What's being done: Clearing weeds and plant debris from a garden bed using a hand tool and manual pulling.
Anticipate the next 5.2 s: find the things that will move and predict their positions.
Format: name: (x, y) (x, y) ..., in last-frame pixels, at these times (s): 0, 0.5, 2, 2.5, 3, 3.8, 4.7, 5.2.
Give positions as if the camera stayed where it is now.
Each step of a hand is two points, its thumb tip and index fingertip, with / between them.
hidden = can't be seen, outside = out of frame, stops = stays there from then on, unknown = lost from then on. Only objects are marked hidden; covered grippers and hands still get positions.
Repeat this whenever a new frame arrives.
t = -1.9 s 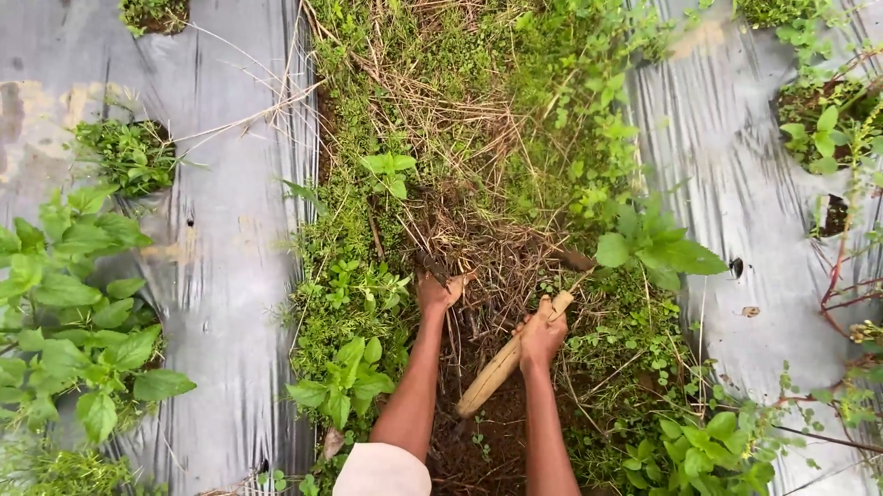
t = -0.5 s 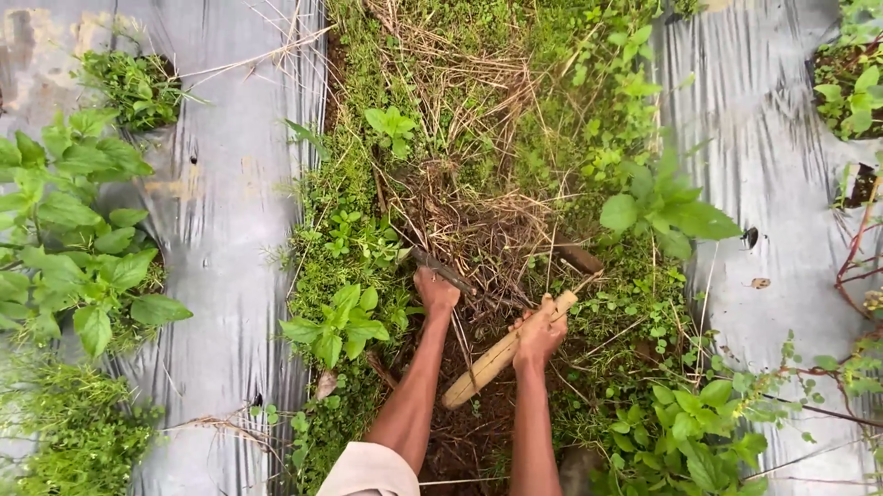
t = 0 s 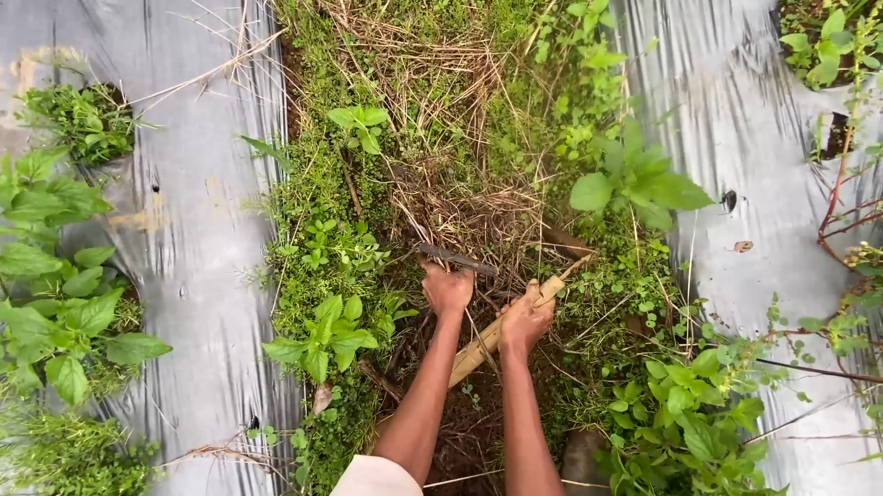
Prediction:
wooden-handled hand hoe: (531, 303) (521, 300) (506, 319) (562, 387) hidden hidden hidden hidden
bundle of dry stems and twigs: (469, 237) (484, 230) (493, 232) (518, 274) (809, 116) hidden hidden hidden
left hand: (465, 276)/(451, 270) (478, 265)/(473, 277) (465, 274)/(470, 277) (408, 352)/(412, 358) unknown
right hand: (537, 286)/(531, 290) (531, 286)/(526, 290) (510, 293)/(502, 311) (576, 366)/(562, 386) unknown

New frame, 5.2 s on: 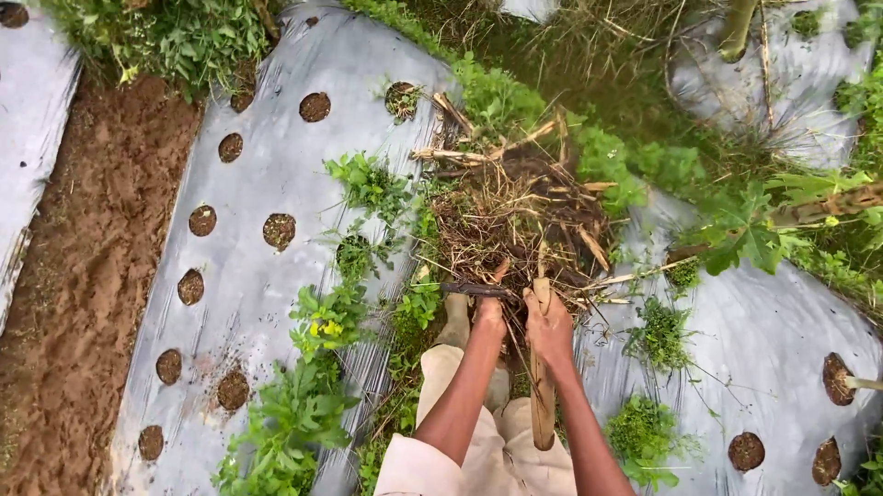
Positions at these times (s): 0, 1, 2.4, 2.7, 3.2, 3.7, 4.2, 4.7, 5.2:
wooden-handled hand hoe: (542, 310) (561, 165) (568, 351) (560, 379) (546, 355) (555, 336) (536, 334) (515, 337) (509, 332)
bundle of dry stems and twigs: (490, 231) (498, 167) (506, 176) stops
long pale dry stalk: (596, 298) (596, 298) (596, 298) (596, 298) (596, 298) (562, 284) (535, 209) stops
left hand: (513, 297)/(510, 267) (502, 200)/(493, 206) (470, 324)/(463, 319) (503, 355)/(501, 349) (555, 310)/(560, 288) (527, 276)/(535, 272) (528, 262)/(536, 249) (495, 313)/(506, 300) (490, 313)/(491, 306)
right hand: (532, 295)/(529, 304) (554, 163)/(556, 164) (578, 338)/(568, 345) (570, 368)/(562, 372) (552, 351)/(545, 350) (565, 331)/(557, 330) (547, 328)/(541, 327) (524, 332)/(519, 331) (515, 325)/(512, 324)

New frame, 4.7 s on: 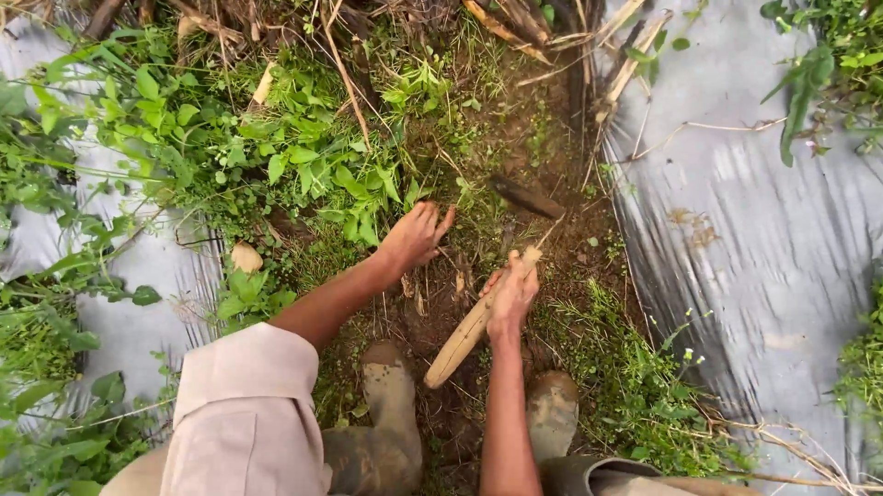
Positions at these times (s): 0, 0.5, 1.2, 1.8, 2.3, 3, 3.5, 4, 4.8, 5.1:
wooden-handled hand hoe: (508, 281) (488, 277) (500, 309) (482, 327) (444, 322) (466, 350) (508, 269) (527, 271) (525, 278) (530, 290)
left hand: (440, 254)/(449, 215) (424, 263)/(420, 246) (413, 291)/(413, 274) (380, 320)/(407, 271) (405, 269)/(400, 250) (384, 286)/(379, 280) (494, 243)/(486, 234) (484, 217)/(473, 203) (472, 237)/(477, 214) (480, 229)/(479, 246)
right hand: (520, 259)/(510, 262) (492, 255)/(487, 257) (506, 281)/(497, 283) (488, 305)/(484, 298) (448, 308)/(444, 305) (473, 334)/(467, 331) (516, 247)/(509, 249) (537, 250)/(524, 247) (535, 261)/(523, 261) (542, 269)/(530, 269)

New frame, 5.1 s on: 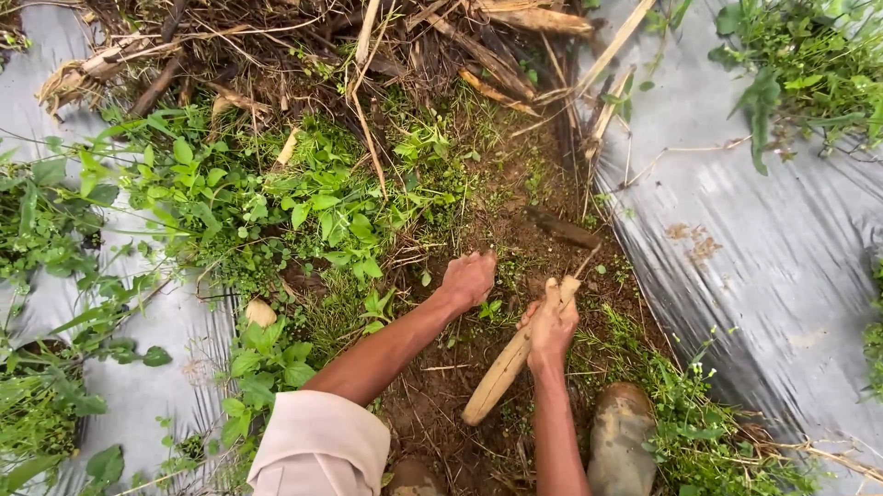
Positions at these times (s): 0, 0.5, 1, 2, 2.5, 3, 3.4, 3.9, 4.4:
wooden-handled hand hoe: (548, 309) (537, 319) (511, 332) (536, 318) (518, 326) (469, 369) (464, 376) (529, 381) (527, 366)
left hand: (491, 258)/(490, 277) (481, 255)/(479, 277) (477, 287)/(477, 283) (478, 274)/(473, 258) (471, 293)/(471, 283) (462, 307)/(463, 301) (416, 325)/(409, 310) (481, 321)/(494, 295) (486, 300)/(492, 298)
right hand: (557, 285)/(544, 289) (545, 296)/(535, 298) (519, 309)/(511, 313) (541, 297)/(530, 299) (521, 307)/(512, 311) (471, 347)/(463, 350) (467, 360)/(462, 358) (541, 363)/(535, 361) (536, 346)/(526, 348)

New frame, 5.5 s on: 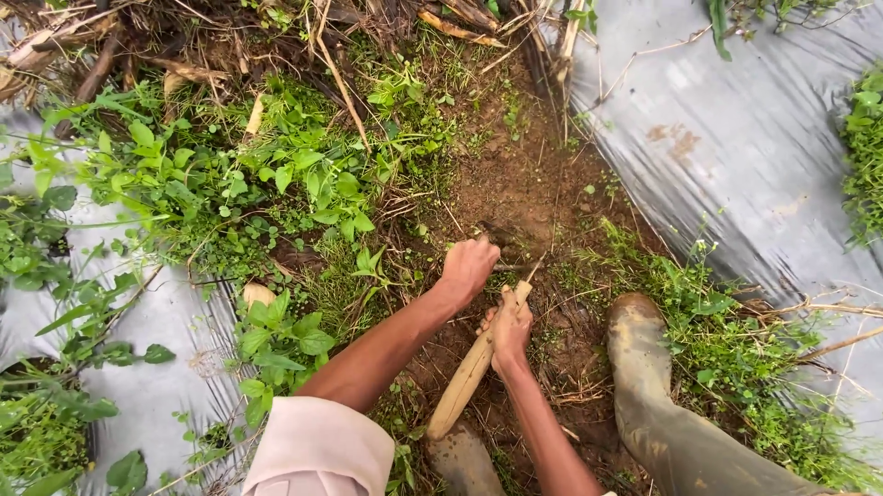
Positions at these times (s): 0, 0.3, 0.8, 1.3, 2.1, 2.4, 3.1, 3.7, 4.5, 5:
wooden-handled hand hoe: (504, 317) (507, 317) (516, 321) (522, 338) (552, 318) (556, 324) (571, 284) (501, 359) (537, 329) (532, 308)
left hand: (478, 258)/(479, 264) (455, 265)/(457, 272) (452, 304)/(476, 267) (482, 275)/(474, 260) (484, 263)/(485, 255) (483, 271)/(479, 265) (517, 285)/(503, 252) (438, 315)/(440, 286) (464, 305)/(460, 290) (451, 318)/(439, 290)
right hand: (509, 291)/(499, 300) (516, 290)/(506, 295) (519, 297)/(511, 305) (508, 321)/(504, 327) (538, 314)/(531, 307) (546, 316)/(538, 320) (576, 255)/(562, 256) (503, 330)/(494, 343) (543, 302)/(532, 312) (535, 275)/(522, 288)

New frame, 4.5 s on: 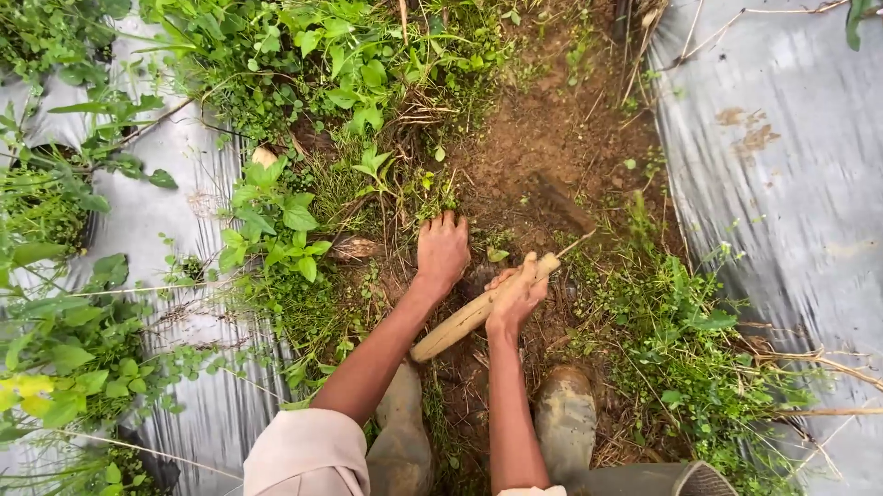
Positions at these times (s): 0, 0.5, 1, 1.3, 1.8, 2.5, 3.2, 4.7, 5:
wooden-handled hand hoe: (519, 282) (519, 258) (504, 250) (473, 282) (455, 295) (433, 310) (414, 332) (559, 109) (554, 88)
small clump of green weeds: (432, 196) (432, 196) (432, 196) (397, 216) (399, 229) (373, 242) (322, 252) outside hidden
left hand: (459, 236)/(461, 222) (440, 243)/(439, 213) (422, 225)/(413, 212) (418, 228)/(408, 236) (416, 241)/(403, 245) (423, 242)/(363, 238) (373, 247)/(347, 235) outside outside
right hand: (535, 258)/(521, 265) (534, 226)/(517, 235) (508, 218)/(497, 227) (475, 254)/(465, 263) (456, 269)/(448, 283) (425, 290)/(427, 300) (404, 314)/(401, 318) (557, 67)/(540, 82) (550, 56)/(533, 89)

